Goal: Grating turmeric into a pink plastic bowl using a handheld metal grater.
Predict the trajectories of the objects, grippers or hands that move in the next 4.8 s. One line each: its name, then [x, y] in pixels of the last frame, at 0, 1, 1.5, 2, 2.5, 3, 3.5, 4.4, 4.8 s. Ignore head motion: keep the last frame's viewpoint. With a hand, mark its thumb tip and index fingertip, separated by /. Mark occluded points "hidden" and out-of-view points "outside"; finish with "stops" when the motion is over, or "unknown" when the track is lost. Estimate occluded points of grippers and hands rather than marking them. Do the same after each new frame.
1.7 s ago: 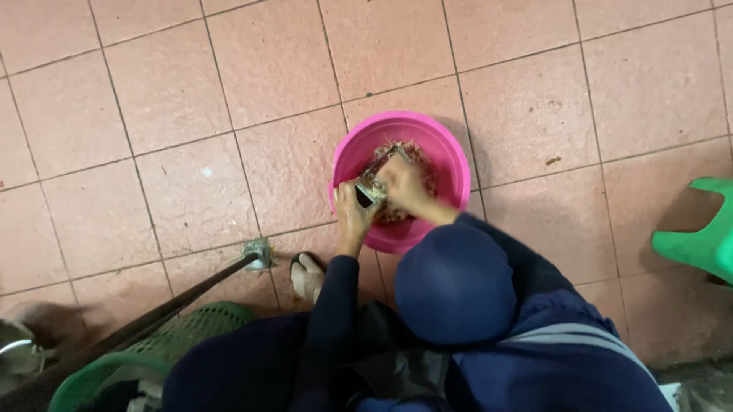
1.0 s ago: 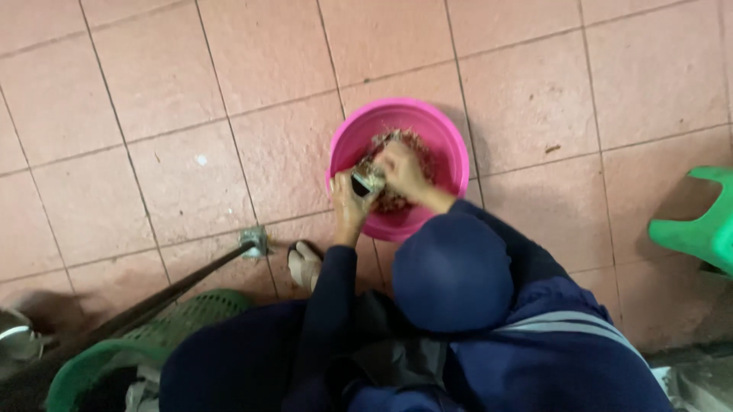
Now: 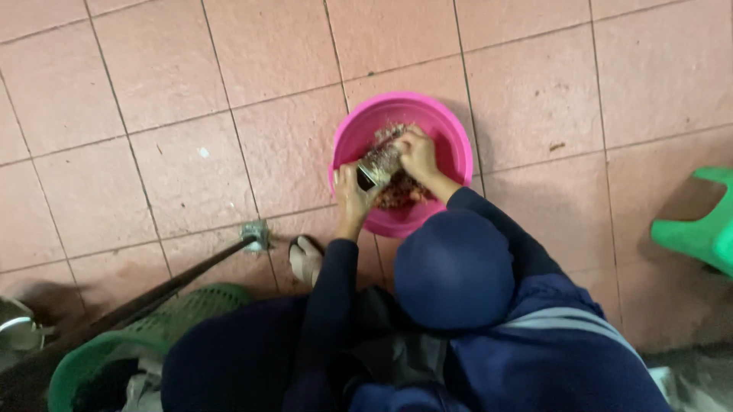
right hand: [394, 142]/[397, 146] [390, 158]/[386, 150] [381, 165]/[377, 167] [391, 147]/[392, 149] [382, 170]/[382, 172] [397, 151]/[397, 152] [387, 149]/[388, 151] [386, 153]/[384, 161] [401, 141]/[399, 144]

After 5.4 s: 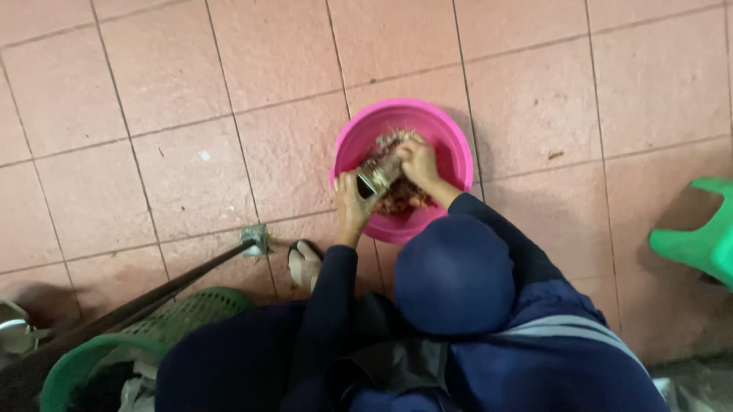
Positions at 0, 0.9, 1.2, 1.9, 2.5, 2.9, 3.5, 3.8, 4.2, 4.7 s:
metal box grater: [380, 171] [383, 167] [380, 167] [380, 168] [378, 168] [381, 170] [378, 168] [381, 154] [375, 154] [382, 153]
small turmeric stub: [404, 149] [406, 151] [396, 154] [384, 167] [383, 172] [399, 155] [390, 164] hidden hidden hidden
left hand: [384, 193]/[362, 170] [389, 192]/[364, 168] [386, 191]/[361, 169] [382, 190]/[360, 168] [379, 191]/[358, 169] [386, 192]/[360, 168] [382, 192]/[359, 168] [379, 183]/[356, 155] [377, 181]/[351, 151] [380, 183]/[358, 151]
right hand: [398, 152]/[399, 154] [406, 148]/[406, 152] [393, 153]/[396, 158] [381, 166]/[379, 166] [378, 168]/[380, 173] [398, 152]/[397, 155] [394, 158]/[394, 162] [432, 144]/[429, 143] [401, 199]/[399, 181] [426, 185]/[433, 179]

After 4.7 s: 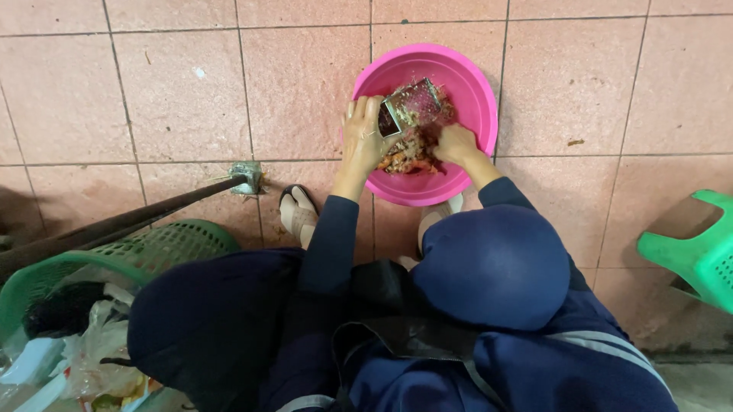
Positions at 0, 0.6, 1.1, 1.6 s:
right hand: [438, 152]/[446, 147] [427, 158]/[427, 149] [382, 172]/[387, 156] [451, 144]/[448, 114]

